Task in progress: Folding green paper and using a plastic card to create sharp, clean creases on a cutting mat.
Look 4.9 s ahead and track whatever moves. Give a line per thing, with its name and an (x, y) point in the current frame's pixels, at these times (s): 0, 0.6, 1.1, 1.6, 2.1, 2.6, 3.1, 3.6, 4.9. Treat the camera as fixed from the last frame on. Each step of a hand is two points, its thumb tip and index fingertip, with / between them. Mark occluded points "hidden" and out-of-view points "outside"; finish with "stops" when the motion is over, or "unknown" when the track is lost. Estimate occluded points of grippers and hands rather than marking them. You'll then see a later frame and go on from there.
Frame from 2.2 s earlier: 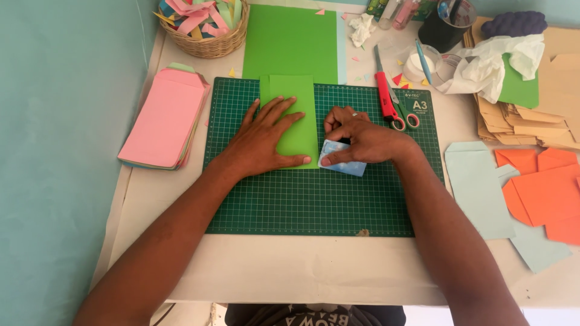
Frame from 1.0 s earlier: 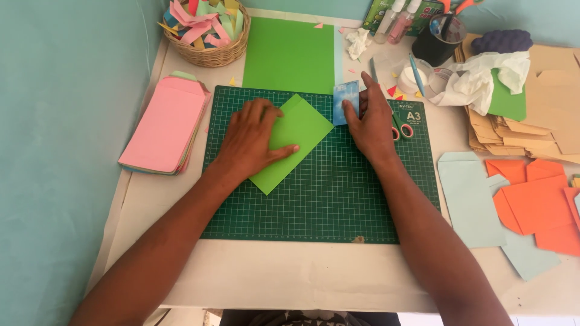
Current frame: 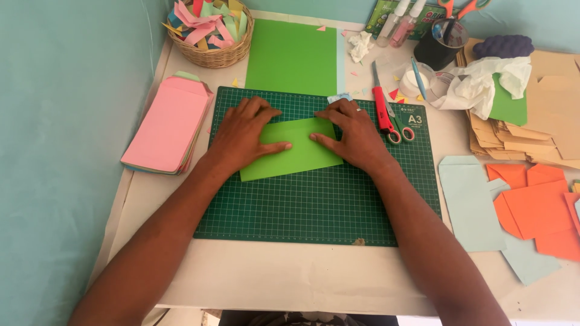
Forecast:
left hand: (288, 146)/(279, 114) (286, 142)/(278, 117) (289, 145)/(292, 116) (279, 133)/(287, 114) (271, 125)/(275, 117) (268, 124)/(272, 121) (263, 126)/(268, 129) (262, 127)/(269, 131) (265, 124)/(269, 115)
right hand: (315, 136)/(316, 116) (315, 138)/(320, 117) (321, 135)/(316, 111) (324, 132)/(314, 121) (327, 129)/(316, 121) (329, 130)/(317, 123) (332, 135)/(316, 130) (335, 137)/(319, 132) (326, 132)/(320, 123)

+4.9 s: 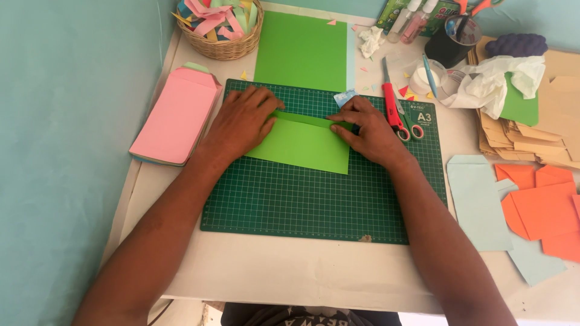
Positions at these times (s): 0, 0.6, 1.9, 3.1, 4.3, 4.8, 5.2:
left hand: (273, 119)/(277, 110) (269, 121)/(270, 129) (317, 183)/(307, 119) (319, 184)/(307, 113) (318, 174)/(305, 114) (319, 184)/(305, 113) (318, 184)/(304, 113)
right hand: (334, 128)/(328, 119) (334, 138)/(327, 133) (325, 167)/(328, 147) (317, 161)/(324, 141) (317, 157)/(312, 121) (317, 164)/(310, 125) (316, 165)/(310, 125)

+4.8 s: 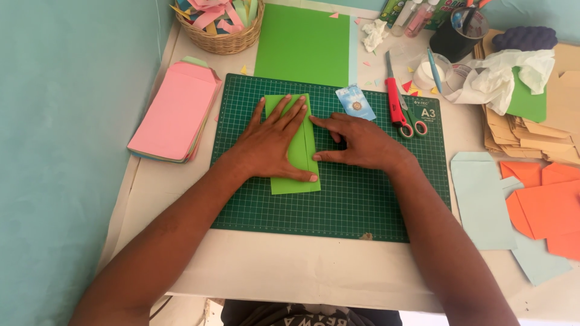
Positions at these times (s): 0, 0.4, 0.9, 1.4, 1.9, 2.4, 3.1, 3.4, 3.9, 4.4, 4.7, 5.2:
blue plastic card: (355, 103) (355, 103) (355, 104) (356, 109) (352, 111) (343, 117) (330, 137) (330, 136) (331, 114) (329, 94) (330, 102) (334, 130)
right hand: (317, 160)/(311, 121) (317, 161)/(311, 120) (350, 111)/(362, 98) (352, 119)/(367, 103) (346, 127)/(362, 107) (344, 127)/(341, 107) (331, 143)/(332, 141) (327, 141)/(332, 138) (330, 118)/(331, 114) (328, 98)/(335, 94) (328, 106)/(332, 105) (329, 133)/(339, 132)

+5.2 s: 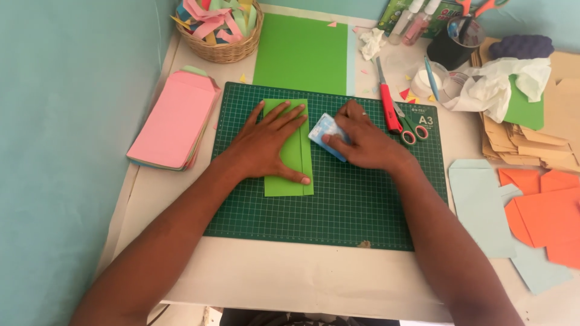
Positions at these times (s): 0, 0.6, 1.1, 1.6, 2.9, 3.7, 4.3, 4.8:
blue plastic card: (331, 137) (329, 158) (332, 173) (334, 173) (335, 186) (337, 188) (337, 182) (341, 158)
right hand: (326, 140)/(337, 138) (322, 164)/(334, 158) (325, 179)/(326, 167) (325, 176)/(333, 175) (325, 190)/(344, 185) (324, 190)/(342, 184) (328, 187)/(340, 183) (332, 162)/(323, 152)

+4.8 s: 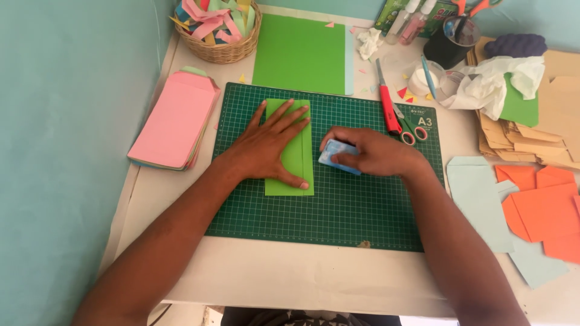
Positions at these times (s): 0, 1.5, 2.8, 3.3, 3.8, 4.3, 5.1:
blue plastic card: (341, 157) (329, 181) (328, 183) (328, 183) (329, 183) (328, 174) (328, 146)
right hand: (332, 161)/(323, 151) (321, 189)/(322, 177) (318, 188)/(315, 172) (317, 189)/(317, 175) (316, 190)/(315, 175) (317, 180)/(317, 167) (316, 149)/(324, 139)

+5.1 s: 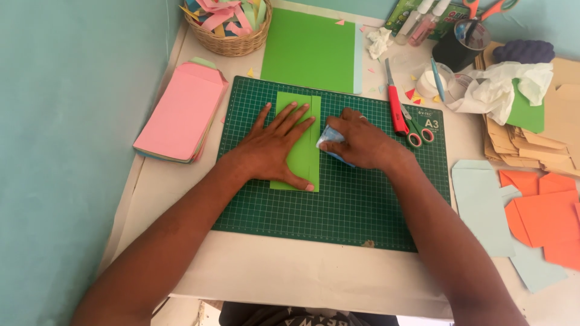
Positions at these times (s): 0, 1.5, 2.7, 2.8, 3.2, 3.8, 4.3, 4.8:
folded green paper: (297, 141) (297, 142) (300, 154) (299, 159) stops
blue plastic card: (335, 145) (334, 100) (376, 118) (372, 120) (347, 132) (341, 133) (338, 109) (345, 135)
left hand: (315, 191)/(313, 120) (316, 192)/(314, 120) (317, 176)/(313, 131) (316, 177)/(312, 135) (318, 173)/(316, 127) (316, 179)/(315, 128) (316, 179)/(314, 128) (319, 184)/(316, 127)
right hand: (323, 147)/(331, 138) (321, 101)/(332, 93) (374, 90)/(364, 111) (369, 93)/(360, 115) (335, 124)/(347, 125) (329, 131)/(338, 122) (327, 106)/(338, 96) (332, 135)/(344, 128)

